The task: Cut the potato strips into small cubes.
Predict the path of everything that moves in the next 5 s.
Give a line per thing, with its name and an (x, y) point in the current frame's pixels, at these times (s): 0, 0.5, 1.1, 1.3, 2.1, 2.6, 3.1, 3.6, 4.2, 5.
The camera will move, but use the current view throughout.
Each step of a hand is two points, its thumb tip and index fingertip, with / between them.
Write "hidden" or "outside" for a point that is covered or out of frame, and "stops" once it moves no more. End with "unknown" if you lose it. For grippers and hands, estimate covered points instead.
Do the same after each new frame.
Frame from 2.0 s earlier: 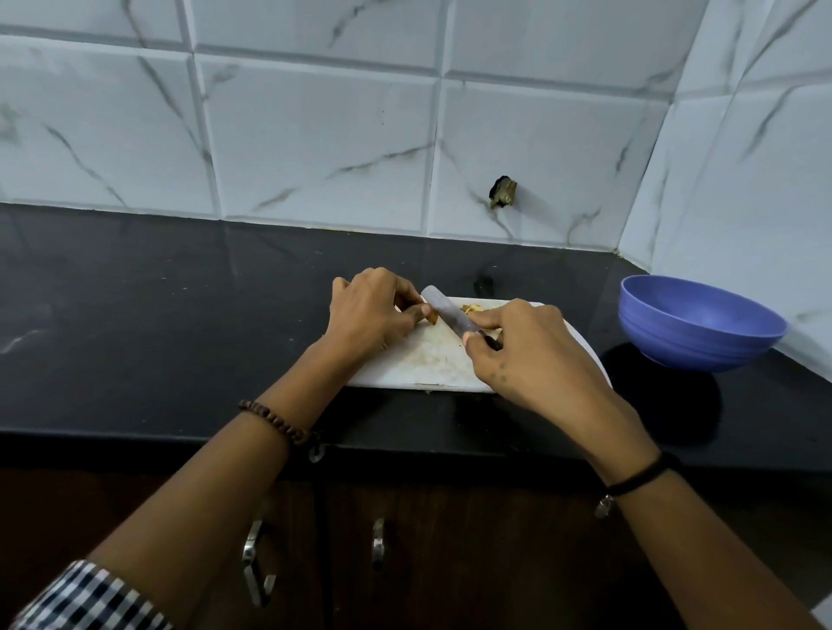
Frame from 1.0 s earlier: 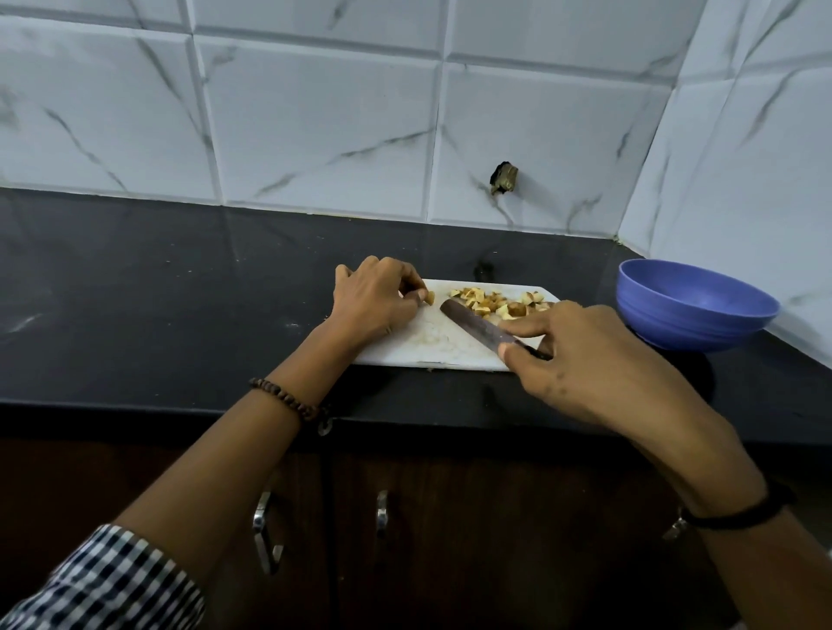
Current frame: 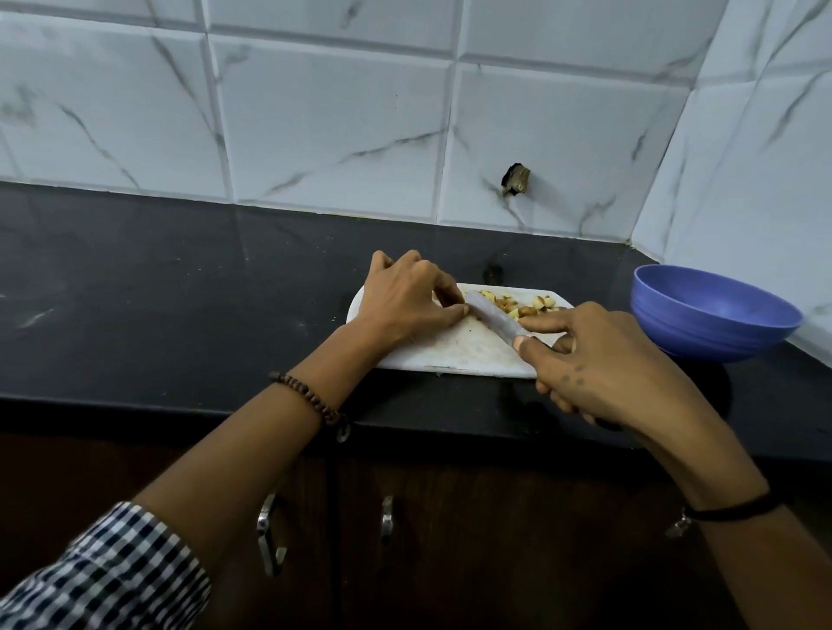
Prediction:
black-handled knife: (525, 342) (517, 338) (510, 352) (541, 351) (517, 328) (490, 322) (498, 331) (486, 325) (512, 327) (498, 334)
potato strip: (462, 308) (462, 307) (458, 306) (459, 307) (437, 295) (442, 296) (438, 296) hidden hidden hidden
left hand: (472, 296)/(465, 293) (460, 294)/(461, 293) (459, 294)/(458, 294) (455, 293)/(456, 294) (430, 285)/(444, 277) (440, 285)/(443, 283) (437, 280)/(439, 281) (414, 256)/(410, 264) (434, 292)/(419, 286) (440, 295)/(444, 289)
right hand: (515, 331)/(510, 304) (507, 328)/(502, 307) (501, 355)/(505, 338) (527, 344)/(521, 328) (512, 320)/(507, 307) (489, 313)/(488, 315) (496, 324)/(497, 324) (480, 318)/(475, 312) (511, 321)/(508, 305) (492, 322)/(491, 296)

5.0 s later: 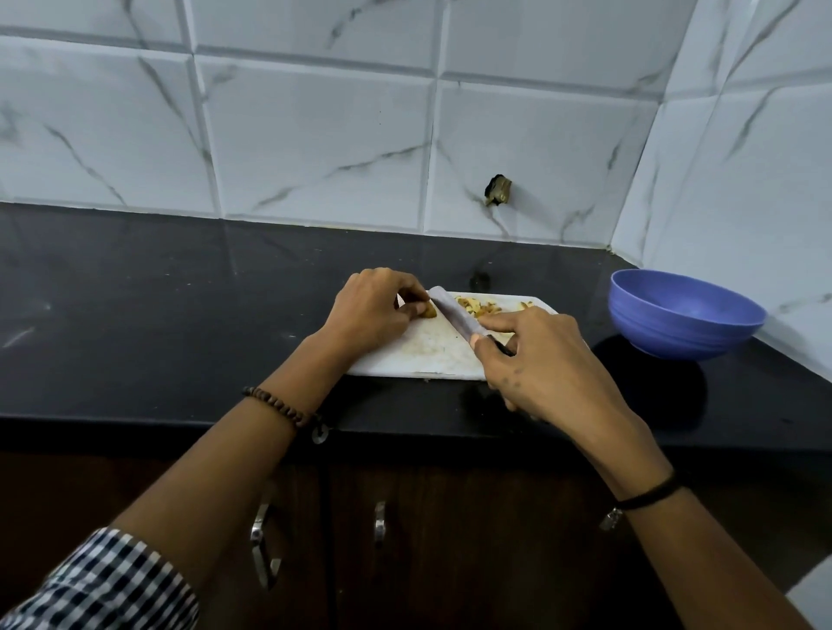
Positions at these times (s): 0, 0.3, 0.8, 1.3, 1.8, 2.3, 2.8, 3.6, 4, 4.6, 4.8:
black-handled knife: (482, 339) (486, 333) (458, 327) (507, 358) (484, 346) (495, 352) (488, 329) (485, 346) (494, 325) (473, 340) (490, 346)
potato strip: (428, 310) (430, 310) (428, 309) (431, 309) (414, 289) (424, 300) (429, 308) (428, 308) (432, 308) (425, 307) (425, 308)
left hand: (426, 303)/(430, 297) (431, 302)/(430, 296) (427, 300)/(432, 298) (429, 299)/(430, 296) (416, 287)/(416, 280) (426, 298)/(430, 282) (433, 298)/(429, 288) (426, 297)/(427, 293) stops
right hand: (476, 328)/(474, 303) (480, 323)/(475, 301) (455, 326)/(468, 332) (493, 351)/(488, 330) (474, 341)/(478, 332) (482, 345)/(480, 318) (482, 325)/(475, 314) (477, 340)/(483, 328) (486, 324)/(484, 320) (469, 331)/(472, 324) (481, 341)/(483, 326)

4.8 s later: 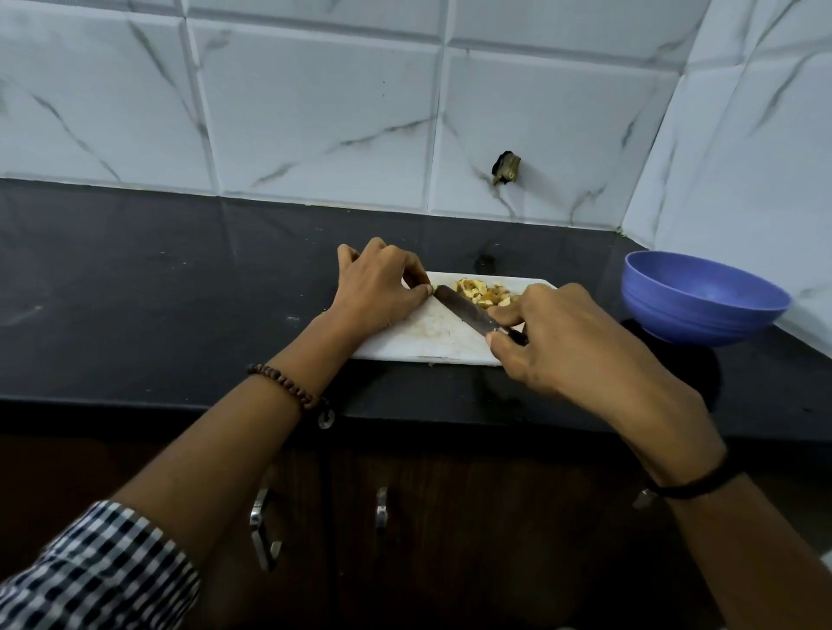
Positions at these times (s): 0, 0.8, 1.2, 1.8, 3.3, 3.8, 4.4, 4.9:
black-handled knife: (498, 330) (494, 324) (509, 318) (499, 321) (471, 310) (484, 326) (518, 316) (482, 315)
left hand: (430, 278)/(427, 277) (393, 237)/(376, 265) (417, 276)/(400, 280) (405, 267)/(424, 259) (421, 275)/(418, 279) (419, 275)/(418, 276) (429, 277)/(431, 275) (424, 281)/(423, 280)
right hand: (489, 325)/(490, 309) (491, 315)/(491, 306) (506, 309)/(498, 283) (489, 315)/(490, 285) (467, 305)/(460, 304) (479, 323)/(480, 315) (505, 309)/(497, 288) (474, 309)/(472, 299)

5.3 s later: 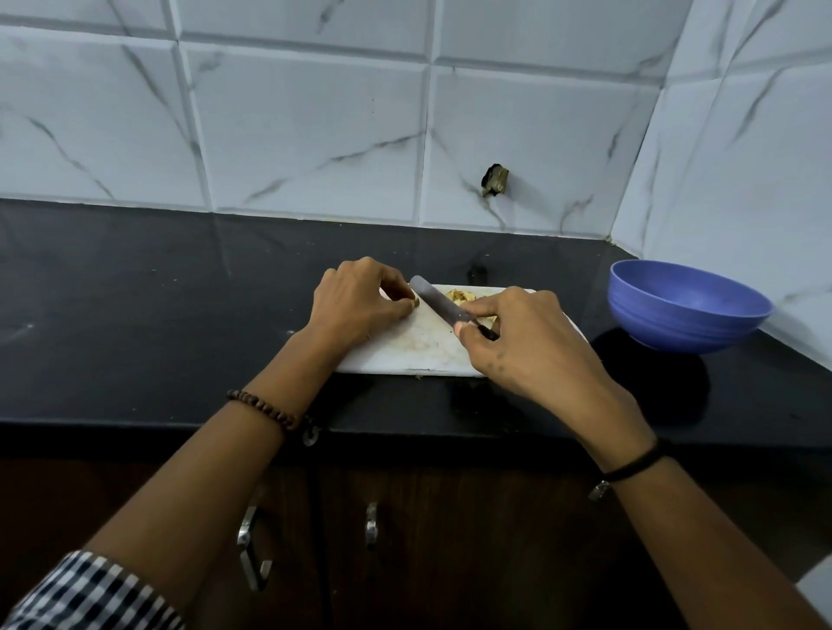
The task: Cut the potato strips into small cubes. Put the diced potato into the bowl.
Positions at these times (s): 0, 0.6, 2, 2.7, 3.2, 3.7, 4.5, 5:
black-handled knife: (468, 322) (461, 327) (491, 333) (432, 335) stops
diced potato: (463, 297) (463, 297) (463, 297) (463, 297) (463, 297) (463, 297) (500, 304) (490, 307)
left hand: (412, 296)/(414, 295) (410, 294)/(412, 295) (344, 277)/(364, 241) (368, 272)/(381, 261) (374, 297)/(399, 252) (413, 283)/(423, 275) (470, 326)/(433, 300) (468, 324)/(477, 293)
right hand: (463, 316)/(461, 311) (454, 319)/(457, 313) (486, 324)/(493, 316) (424, 326)/(433, 315) (428, 307)/(415, 307) (537, 294)/(514, 276) (519, 320)/(526, 292) (499, 327)/(492, 302)

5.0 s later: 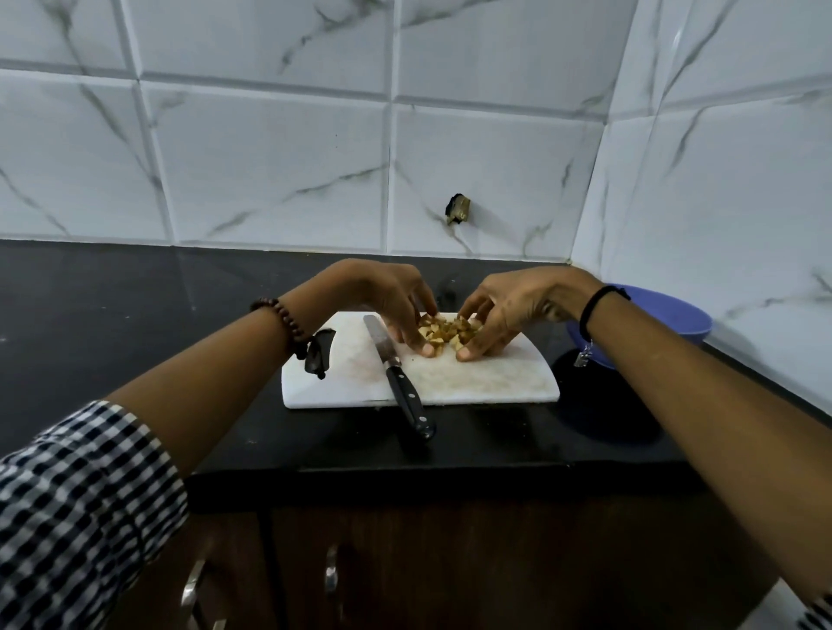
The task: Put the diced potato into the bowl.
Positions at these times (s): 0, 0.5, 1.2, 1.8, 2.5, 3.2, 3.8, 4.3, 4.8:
diced potato: (446, 334) (447, 322) (592, 273) (454, 343) (454, 343) (447, 333) (473, 286) (610, 297) (452, 344)
left hand: (429, 351)/(439, 319) (435, 327)/(447, 312) (590, 274)/(598, 265) (611, 293)/(618, 277) (460, 302)/(452, 298) (429, 338)/(449, 325) (471, 285)/(476, 287) (606, 288)/(622, 286) (602, 276)/(604, 278)
right hand: (458, 353)/(454, 328) (458, 329)/(453, 324) (610, 283)/(599, 283) (629, 294)/(628, 286) (474, 338)/(497, 325) (448, 352)/(449, 332) (479, 298)/(478, 291) (639, 295)/(631, 294) (626, 277)/(619, 272)

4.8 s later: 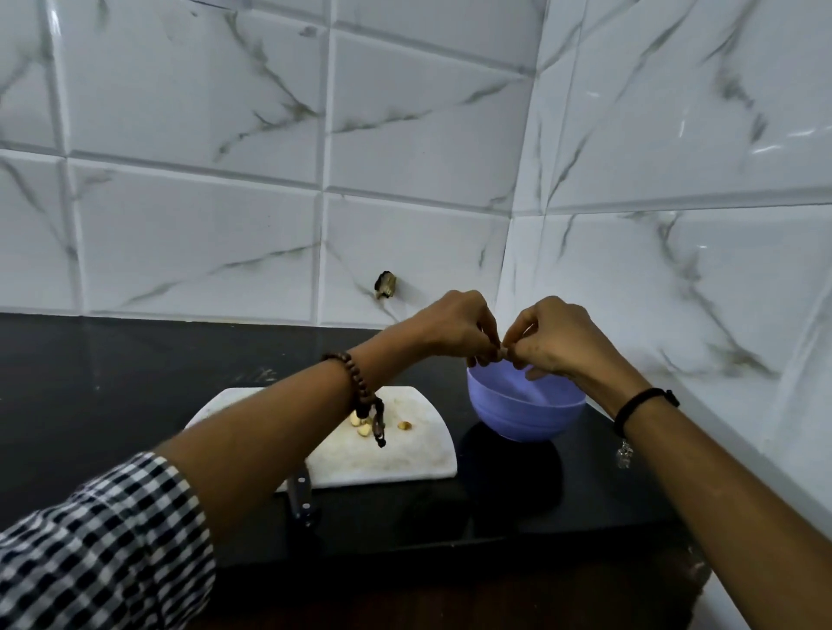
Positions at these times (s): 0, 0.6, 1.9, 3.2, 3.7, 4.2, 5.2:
diced potato: (369, 425) (369, 425) (369, 412) (371, 376) (526, 372) (468, 387) (359, 415)
left hand: (492, 354)/(495, 355) (355, 387)/(354, 379) (352, 424)/(349, 399) (360, 383)/(371, 375) (506, 369)/(521, 363) (509, 357)/(521, 359) (345, 375)/(347, 371)
right hand: (513, 355)/(506, 350) (389, 426)/(392, 411) (389, 394)/(365, 390) (379, 383)/(371, 376) (539, 358)/(527, 359) (534, 365)/(525, 354) (361, 411)/(346, 410)

